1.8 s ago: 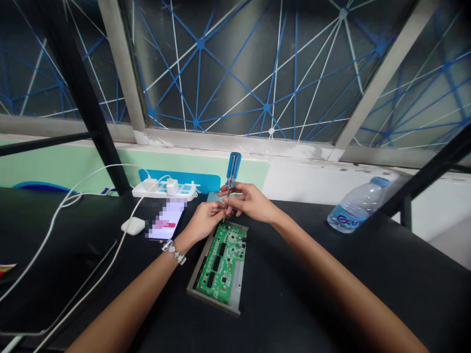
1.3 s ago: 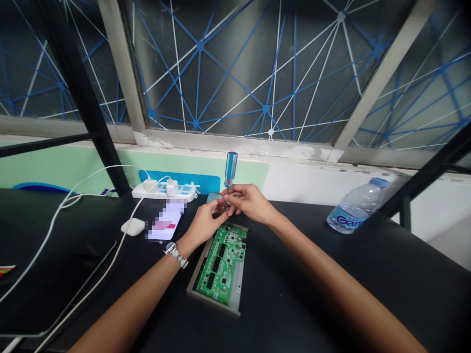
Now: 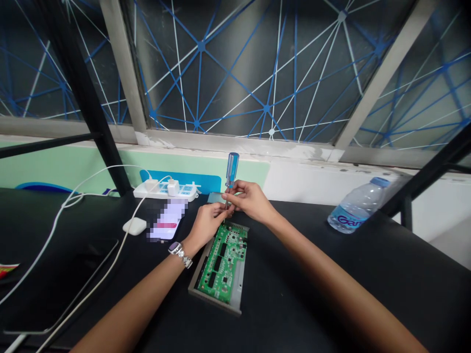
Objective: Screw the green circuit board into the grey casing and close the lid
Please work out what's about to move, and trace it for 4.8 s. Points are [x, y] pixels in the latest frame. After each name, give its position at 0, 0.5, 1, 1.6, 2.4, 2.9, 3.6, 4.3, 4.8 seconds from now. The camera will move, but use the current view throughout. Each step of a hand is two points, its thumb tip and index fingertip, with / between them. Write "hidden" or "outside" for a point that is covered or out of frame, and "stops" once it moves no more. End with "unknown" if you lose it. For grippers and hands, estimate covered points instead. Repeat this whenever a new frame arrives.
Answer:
grey casing with green circuit board: [222, 265] [222, 265] [222, 265] [222, 265] [222, 265] [222, 265] [222, 265] [222, 265] [233, 272]
left hand: [233, 210]/[234, 213] [235, 212]/[235, 208] [230, 211]/[233, 215] [230, 212]/[236, 215] [230, 209]/[236, 213] [229, 210]/[237, 213] [230, 210]/[237, 210] [228, 214]/[230, 218] [225, 232]/[231, 226]
right hand: [224, 196]/[229, 195] [225, 196]/[227, 198] [224, 197]/[223, 194] [225, 196]/[230, 197] [224, 188]/[233, 188] [228, 186]/[241, 192] [229, 189]/[232, 188] [225, 190]/[235, 193] [225, 191]/[235, 194]

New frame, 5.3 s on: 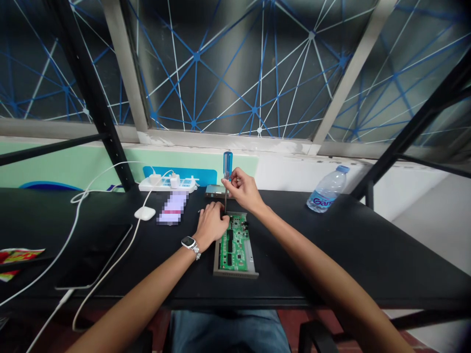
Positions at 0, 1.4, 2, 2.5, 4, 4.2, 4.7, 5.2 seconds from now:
blue-handled screwdriver: [227, 176] [267, 195] [272, 195] [273, 194] [279, 182] [275, 181] [255, 182] [252, 181]
left hand: [223, 216]/[224, 213] [203, 207]/[204, 208] [226, 202]/[226, 205] [227, 202]/[226, 205] [232, 205]/[233, 208] [235, 210]/[235, 209] [233, 216]/[238, 213] [232, 215]/[236, 214]
right hand: [224, 181]/[231, 183] [264, 190]/[269, 193] [269, 189]/[273, 194] [271, 189]/[273, 193] [264, 187]/[261, 191] [260, 189]/[258, 192] [247, 194]/[246, 200] [243, 193]/[246, 199]

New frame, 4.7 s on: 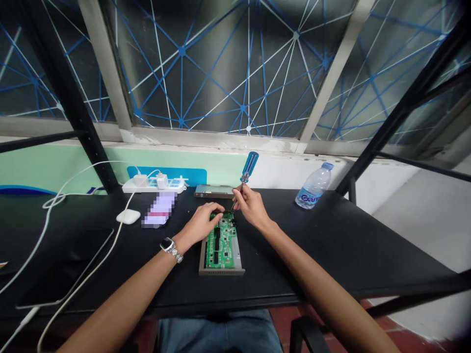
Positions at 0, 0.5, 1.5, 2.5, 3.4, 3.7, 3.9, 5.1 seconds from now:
blue-handled screwdriver: [244, 179] [241, 178] stops
left hand: [222, 215]/[227, 212] [221, 214]/[226, 213] [232, 205]/[231, 210] [238, 202]/[237, 202] [236, 201]/[233, 202] [235, 202]/[239, 200] [237, 202]/[237, 198] [234, 202]/[239, 202]
right hand: [235, 192]/[235, 198] [232, 191]/[235, 198] [227, 194]/[228, 195] [230, 193]/[232, 191] [232, 192]/[234, 188] [233, 191]/[229, 188] [233, 192]/[232, 190] [236, 182]/[237, 181]

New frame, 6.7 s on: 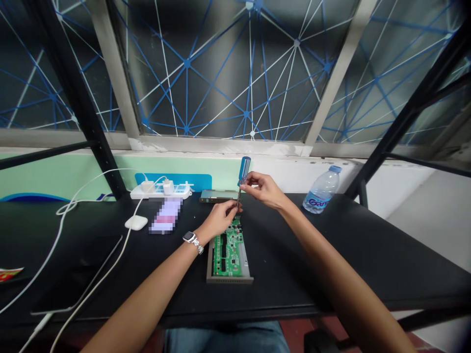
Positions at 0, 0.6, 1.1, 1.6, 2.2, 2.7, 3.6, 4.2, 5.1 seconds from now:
blue-handled screwdriver: [241, 181] [244, 182] [242, 182] [257, 205] [260, 239] [274, 263] stops
grey casing with green circuit board: [229, 251] [229, 251] [229, 251] [222, 244] [220, 243] [219, 239] [225, 207] [215, 210] [208, 210]
grey casing lid: [219, 196] [219, 196] [219, 196] [219, 196] [219, 196] [218, 195] [247, 195] [231, 207] [227, 208]
left hand: [238, 208]/[243, 208] [230, 215]/[235, 217] [230, 216]/[235, 217] [226, 212]/[229, 213] [212, 229]/[202, 238] [212, 223]/[208, 228] [211, 192]/[206, 185] [207, 190]/[206, 183] [208, 189]/[209, 184]
right hand: [242, 187]/[246, 186] [243, 186]/[249, 186] [240, 188]/[245, 186] [252, 193]/[261, 194] [251, 229]/[259, 227] [225, 205]/[225, 197] [259, 192]/[252, 196] [247, 204]/[242, 210] [234, 221]/[234, 199]

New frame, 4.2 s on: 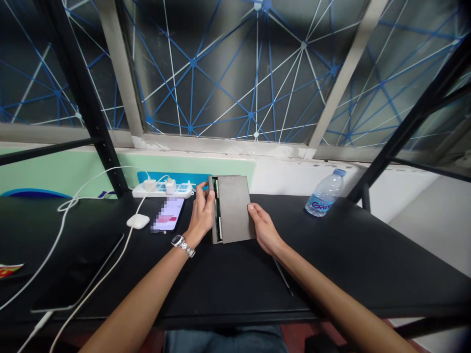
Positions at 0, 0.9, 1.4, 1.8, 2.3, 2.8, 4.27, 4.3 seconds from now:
blue-handled screwdriver: [275, 263] [275, 263] [275, 263] [275, 263] [275, 263] [266, 239] [281, 196] [281, 196]
grey casing with green circuit board: [219, 211] [214, 211] [236, 198] [225, 210] stops
grey casing lid: [235, 208] [231, 209] [228, 201] [221, 214] [223, 222] stops
left hand: [211, 190]/[209, 183] [212, 190]/[212, 184] [195, 218]/[196, 218] [191, 208]/[195, 210] [221, 210]/[220, 213] [218, 210]/[220, 213] [227, 201]/[227, 203] [228, 201]/[227, 203]
right hand: [251, 205]/[245, 211] [238, 222]/[238, 200] [245, 218]/[243, 198] [245, 225]/[231, 210] [236, 226]/[224, 211] [252, 224]/[263, 227] [271, 196]/[268, 196] [270, 196]/[266, 195]

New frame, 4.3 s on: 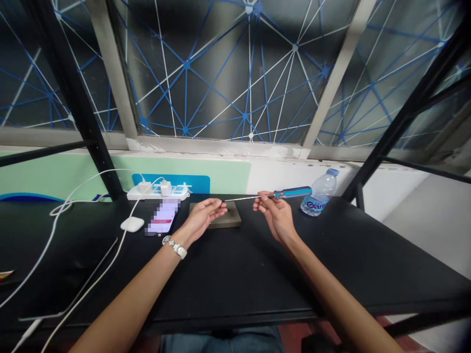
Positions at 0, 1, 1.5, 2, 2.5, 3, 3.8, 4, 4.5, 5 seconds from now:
blue-handled screwdriver: [272, 196] [235, 182] stops
left hand: [222, 202]/[222, 204] [231, 216]/[232, 217] [234, 211]/[235, 213] [235, 212]/[235, 209] [231, 212]/[234, 213] [234, 212]/[230, 212] [237, 212]/[232, 212] [235, 211]/[233, 213] [237, 212]/[236, 209] [232, 211]/[234, 217]
right hand: [263, 197]/[260, 195] [230, 194]/[234, 202] [227, 196]/[235, 202] [231, 199]/[229, 199] [229, 200]/[226, 195] [229, 199]/[231, 199] [229, 199]/[233, 199] [228, 198]/[235, 198] [231, 200]/[230, 200] [230, 202]/[225, 194]

